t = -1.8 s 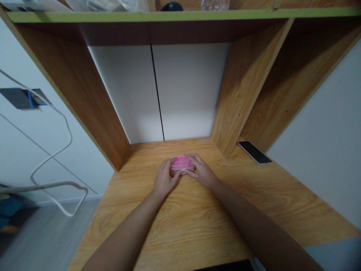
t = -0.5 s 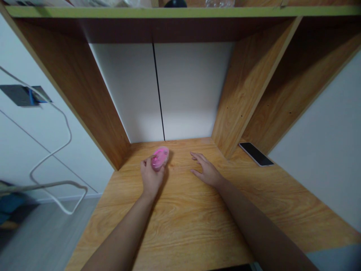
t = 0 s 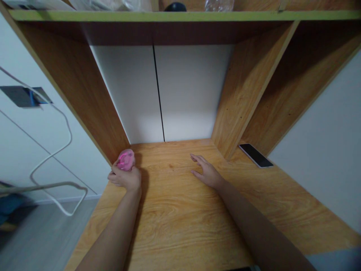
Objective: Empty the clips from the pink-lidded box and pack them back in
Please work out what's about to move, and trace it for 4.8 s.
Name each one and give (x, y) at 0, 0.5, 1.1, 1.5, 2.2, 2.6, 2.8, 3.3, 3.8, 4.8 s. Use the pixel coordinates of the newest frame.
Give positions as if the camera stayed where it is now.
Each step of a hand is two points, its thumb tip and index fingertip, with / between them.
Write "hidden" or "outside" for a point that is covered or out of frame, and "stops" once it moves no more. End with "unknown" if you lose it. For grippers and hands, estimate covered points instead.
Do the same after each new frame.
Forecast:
clear plastic box with hinged lid: (126, 161) (124, 159) (123, 163) (123, 163) (124, 160) (123, 161) (125, 160) (168, 162) (178, 169) (178, 169)
pink oval tray: (126, 160) (124, 158) (122, 160) (122, 160) (124, 158) (123, 160) (125, 159) (167, 160) (178, 166) (177, 167)
left hand: (132, 166)/(118, 162) (140, 161)/(129, 154) (167, 175)/(169, 174) (167, 174)/(169, 173) (133, 163)/(115, 157) (131, 164)/(112, 164) (133, 163)/(115, 162) (167, 168)/(159, 155) (176, 176)/(170, 159) (178, 179)/(173, 160)
right hand: (193, 171)/(190, 155) (192, 172)/(188, 168) (193, 173)/(190, 172) (194, 173)/(191, 172) (194, 173)/(191, 172) (193, 173)/(191, 172) (193, 173)/(191, 172) (193, 172)/(190, 167) (185, 177)/(181, 162) (183, 179)/(178, 173)

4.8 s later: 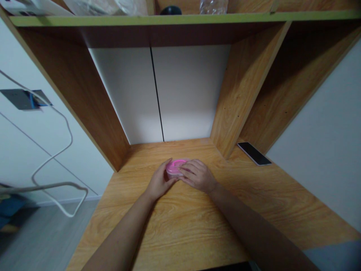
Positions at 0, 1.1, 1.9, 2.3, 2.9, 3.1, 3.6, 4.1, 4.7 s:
pink oval tray: (177, 166) (180, 163) (186, 163) (186, 163) (177, 166) (178, 166) stops
left hand: (178, 178)/(172, 160) (179, 178)/(173, 160) (176, 177)/(176, 162) (177, 178)/(175, 161) (176, 178)/(167, 156) (177, 179)/(168, 156) (178, 179)/(163, 153) (176, 179)/(168, 157) (176, 179)/(172, 159)
right hand: (182, 178)/(177, 172) (179, 175)/(173, 169) (174, 178)/(168, 169) (177, 180)/(168, 174) (187, 173)/(182, 164) (187, 172)/(183, 160) (193, 159)/(193, 159) (189, 165)/(186, 156) (187, 172)/(186, 160)

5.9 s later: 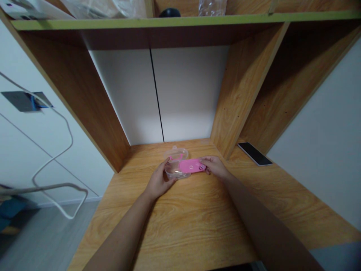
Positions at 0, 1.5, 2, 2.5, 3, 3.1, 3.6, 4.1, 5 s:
pink oval tray: (192, 166) (202, 162) (204, 159) stops
left hand: (176, 179)/(169, 158) (174, 177)/(168, 158) (175, 177)/(169, 158) (175, 177)/(169, 158) (175, 177)/(169, 158) (175, 177)/(168, 157) (177, 177)/(168, 157) (178, 177)/(170, 157) (175, 181)/(176, 164)
right hand: (198, 160)/(197, 162) (209, 168)/(209, 166) (211, 160)/(208, 155) (204, 164)/(212, 162) (205, 160)/(210, 156) (204, 158)/(206, 154) (192, 168)/(189, 163) (188, 176)/(187, 154) (193, 169)/(194, 170)

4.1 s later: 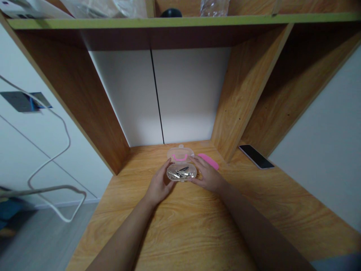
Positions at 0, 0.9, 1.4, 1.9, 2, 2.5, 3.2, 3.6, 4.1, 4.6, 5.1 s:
clear plastic box with hinged lid: (182, 171) (180, 172) (181, 175) (180, 172) (180, 171) (179, 167) stops
left hand: (178, 180)/(170, 159) (175, 185)/(177, 166) (173, 185)/(177, 169) (169, 179)/(174, 165) (171, 180)/(174, 164) (173, 177)/(169, 162) (169, 172)/(167, 165) (168, 172)/(164, 160) (168, 172)/(168, 160) (168, 172)/(170, 162) (171, 175)/(171, 163)
right hand: (188, 179)/(187, 157) (193, 172)/(194, 173) (195, 175)/(198, 179) (195, 178)/(198, 182) (195, 176)/(195, 178) (190, 172)/(188, 158) (186, 189)/(181, 186) (187, 188)/(182, 186) (188, 185)/(184, 184) (190, 183)/(185, 181) (191, 182)/(184, 180)

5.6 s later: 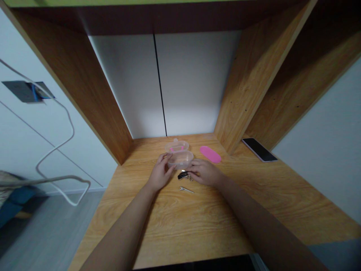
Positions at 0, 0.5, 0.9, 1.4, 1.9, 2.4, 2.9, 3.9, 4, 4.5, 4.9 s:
black snap hair clip: (183, 175) (186, 173) (183, 182) (183, 180) (184, 170) (182, 166) (181, 169) stops
black rectangular hair clip: (185, 174) (189, 171) (185, 179) (185, 178) (187, 168) stops
left hand: (174, 166)/(174, 154) (174, 165)/(174, 154) (174, 166)/(174, 154) (174, 166)/(174, 154) (174, 166)/(178, 162) (179, 170)/(179, 164) (177, 167)/(179, 165) stops
right hand: (189, 174)/(184, 173) (192, 172)/(188, 171) (189, 179)/(187, 179) (188, 179)/(184, 178) (188, 169)/(185, 167) (186, 167)/(184, 165) (185, 169)/(182, 169) (184, 170)/(186, 169) (184, 170)/(185, 169) (185, 168)/(184, 168) (184, 167)/(183, 169)

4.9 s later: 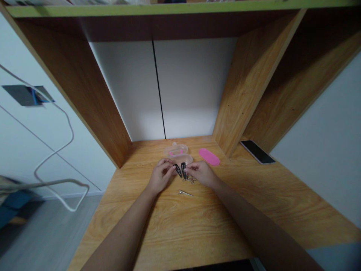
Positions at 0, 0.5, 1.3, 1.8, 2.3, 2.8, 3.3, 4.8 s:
black snap hair clip: (178, 171) (180, 172) (179, 173) (178, 173) (182, 172) (183, 161) (182, 164) (182, 164)
black rectangular hair clip: (184, 170) (182, 170) (180, 171) (180, 170) (184, 170) (185, 161) (184, 164) (184, 164)
left hand: (175, 167)/(176, 170) (176, 167)/(176, 170) (176, 167)/(177, 171) (177, 168)/(178, 170) (177, 170)/(179, 169) (177, 169)/(177, 163) (176, 168)/(176, 161) (176, 168)/(176, 165)
right hand: (183, 170)/(182, 172) (182, 171)/(181, 171) (181, 171)/(181, 174) (180, 170)/(182, 175) (182, 171)/(184, 175) (184, 159)/(185, 158) (191, 163)/(190, 164) (193, 173)/(192, 173)

